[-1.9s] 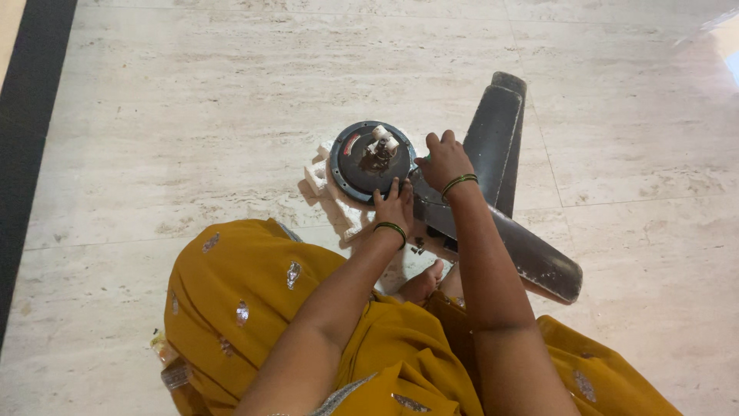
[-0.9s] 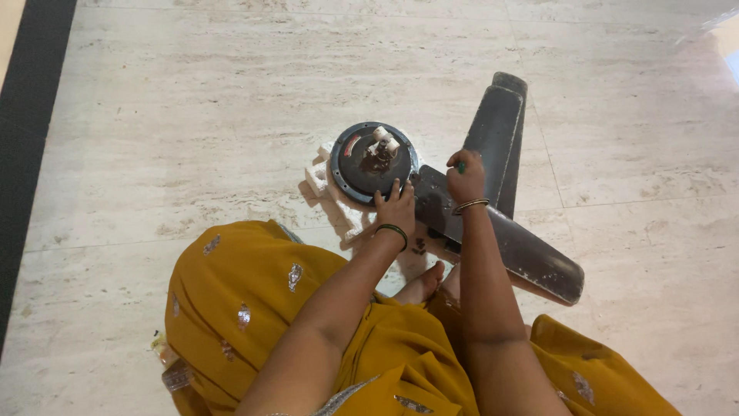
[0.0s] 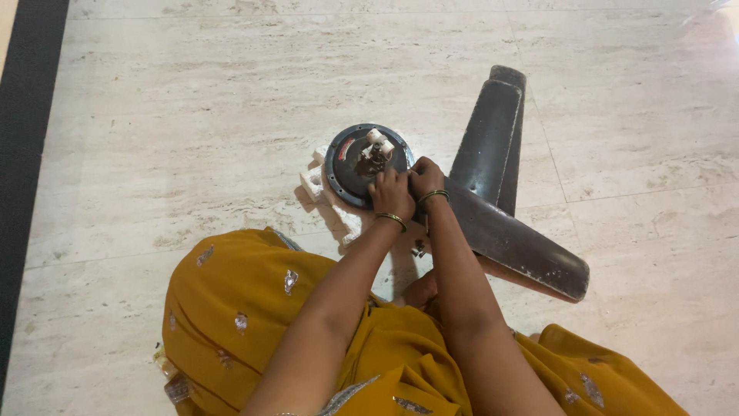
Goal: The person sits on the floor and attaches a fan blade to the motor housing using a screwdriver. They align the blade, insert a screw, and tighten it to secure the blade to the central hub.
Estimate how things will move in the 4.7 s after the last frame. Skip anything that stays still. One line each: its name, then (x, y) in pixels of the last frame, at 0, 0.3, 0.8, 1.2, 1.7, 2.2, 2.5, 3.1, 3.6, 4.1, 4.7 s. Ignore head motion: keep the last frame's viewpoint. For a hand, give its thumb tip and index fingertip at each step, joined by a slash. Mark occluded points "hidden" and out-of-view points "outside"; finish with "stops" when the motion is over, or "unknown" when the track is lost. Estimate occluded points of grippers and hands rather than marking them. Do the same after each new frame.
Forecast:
green-handled screwdriver: hidden hidden hidden (455, 173) (448, 160) (434, 164) (430, 165) (425, 165) (415, 165) stops
right hand: (408, 171)/(414, 172) (407, 171)/(413, 175) (410, 172)/(412, 171) (453, 167)/(458, 154) (450, 149)/(463, 143) (436, 160)/(441, 151) (436, 162)/(437, 150) (432, 165)/(430, 151) (420, 160)/(418, 147) (430, 165)/(418, 155) (415, 160)/(426, 149)

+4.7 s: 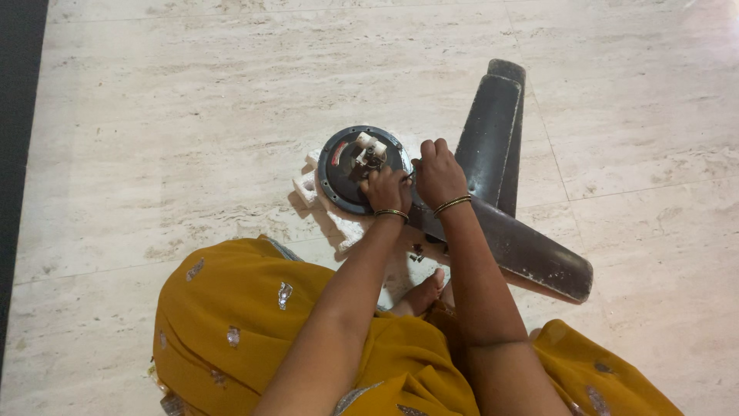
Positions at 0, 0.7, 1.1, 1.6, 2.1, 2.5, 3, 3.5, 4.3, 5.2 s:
right hand: (413, 162)/(425, 151) (415, 167)/(410, 159) (417, 168)/(419, 159) (421, 166)/(414, 160) (412, 159)/(423, 150) (419, 160)/(419, 150) (408, 164)/(424, 148) (420, 163)/(416, 153) (422, 164)/(423, 152) (411, 160)/(418, 157)

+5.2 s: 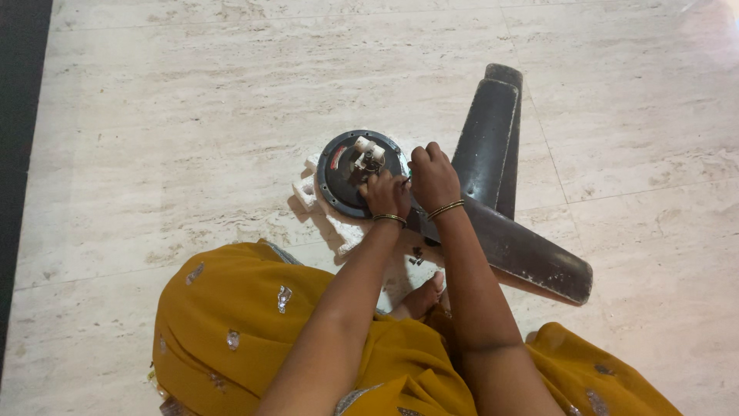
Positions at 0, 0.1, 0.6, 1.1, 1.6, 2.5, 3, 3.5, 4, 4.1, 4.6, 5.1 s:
green-handled screwdriver: (410, 177) (411, 174) (411, 175) (428, 167) (414, 173) (421, 168) (420, 172) (419, 169) (409, 175) (408, 177) (416, 172) (413, 171)
right hand: (409, 164)/(416, 161) (410, 164)/(414, 157) (412, 168)/(411, 156) (419, 167)/(439, 151) (419, 170)/(413, 160) (422, 166)/(423, 159) (421, 170)/(423, 163) (425, 170)/(423, 157) (419, 177)/(408, 168) (416, 177)/(402, 168) (420, 163)/(429, 159) (416, 173)/(410, 158)

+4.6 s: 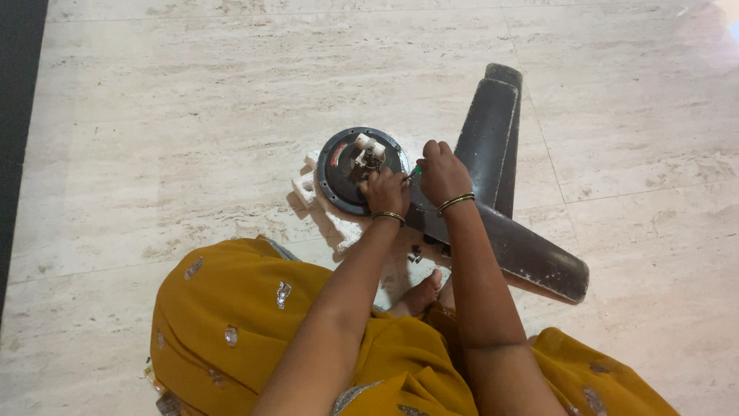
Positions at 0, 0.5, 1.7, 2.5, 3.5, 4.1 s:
green-handled screwdriver: (417, 170) (414, 168) (424, 165) (423, 162) (421, 170) (443, 217)
left hand: (405, 184)/(405, 179) (403, 183)/(406, 175) (402, 192)/(394, 191) (406, 212)/(409, 218) stops
right hand: (421, 161)/(430, 157) (417, 170)/(411, 155) (425, 167)/(425, 153) (422, 163)/(427, 150) (429, 173)/(423, 163) (446, 167)/(445, 167)

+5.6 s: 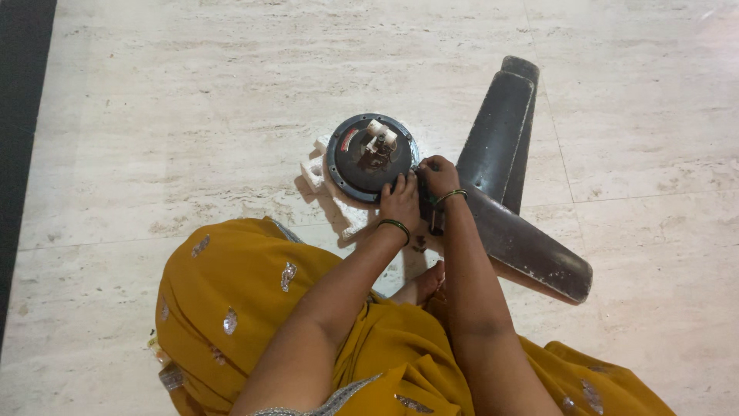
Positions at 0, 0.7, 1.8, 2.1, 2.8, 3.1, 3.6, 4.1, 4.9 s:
green-handled screwdriver: (434, 214) (456, 159) (450, 167) hidden hidden hidden (434, 203) (461, 155) (449, 155)
right hand: (421, 165)/(422, 163) (458, 151)/(469, 146) (442, 159)/(442, 155) (418, 166)/(419, 163) (411, 164)/(420, 167) (412, 163)/(421, 166) (430, 162)/(431, 160) (467, 151)/(479, 142) (451, 150)/(458, 143)

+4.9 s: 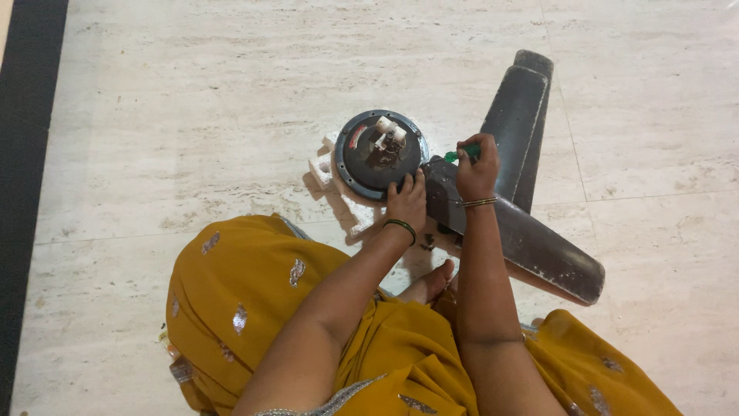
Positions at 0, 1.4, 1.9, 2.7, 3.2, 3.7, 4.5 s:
green-handled screwdriver: (458, 154) (426, 159) (433, 151) (436, 156) (437, 150) (446, 152) (438, 156)
right hand: (461, 148)/(468, 142) (428, 143)/(437, 142) (436, 153)/(434, 140) (444, 153)/(436, 148) (430, 153)/(441, 141) (438, 146)/(451, 139) (432, 160)/(434, 148)

